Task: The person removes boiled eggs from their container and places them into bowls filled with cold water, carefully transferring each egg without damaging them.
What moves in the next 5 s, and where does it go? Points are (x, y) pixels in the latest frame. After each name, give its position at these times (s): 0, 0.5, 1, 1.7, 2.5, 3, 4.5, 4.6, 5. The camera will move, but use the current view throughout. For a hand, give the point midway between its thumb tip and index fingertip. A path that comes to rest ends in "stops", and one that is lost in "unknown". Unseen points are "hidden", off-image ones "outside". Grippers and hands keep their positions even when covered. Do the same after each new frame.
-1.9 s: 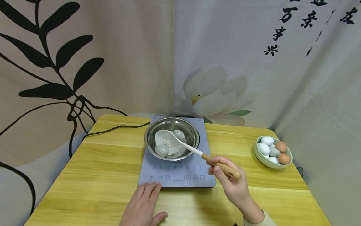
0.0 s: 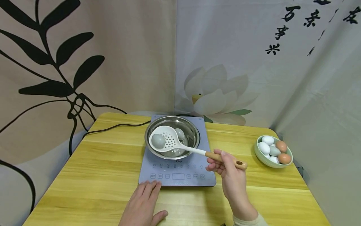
white slotted spoon with wooden handle: (196, 151) (205, 155) (205, 155) (205, 155) (233, 154) (301, 165) hidden hidden (327, 156)
pale gray-green egg: (159, 141) (172, 140) (172, 140) (171, 142) (194, 133) (262, 137) hidden hidden (274, 143)
right hand: (214, 151) (224, 158) (226, 159) (226, 160) (259, 160) (331, 176) unknown

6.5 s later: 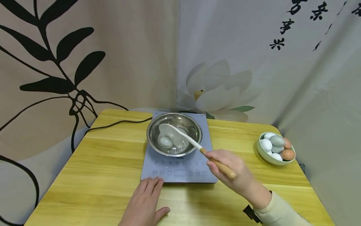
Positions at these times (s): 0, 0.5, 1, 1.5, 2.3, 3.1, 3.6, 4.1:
white slotted spoon with wooden handle: (194, 143) (199, 143) (201, 142) (235, 141) (347, 168) (339, 174) (342, 170) (325, 150)
pale gray-green egg: (165, 142) (161, 144) (162, 139) (195, 134) (287, 143) (279, 154) stops
right hand: (204, 160) (212, 149) (218, 137) (257, 139) outside outside outside outside

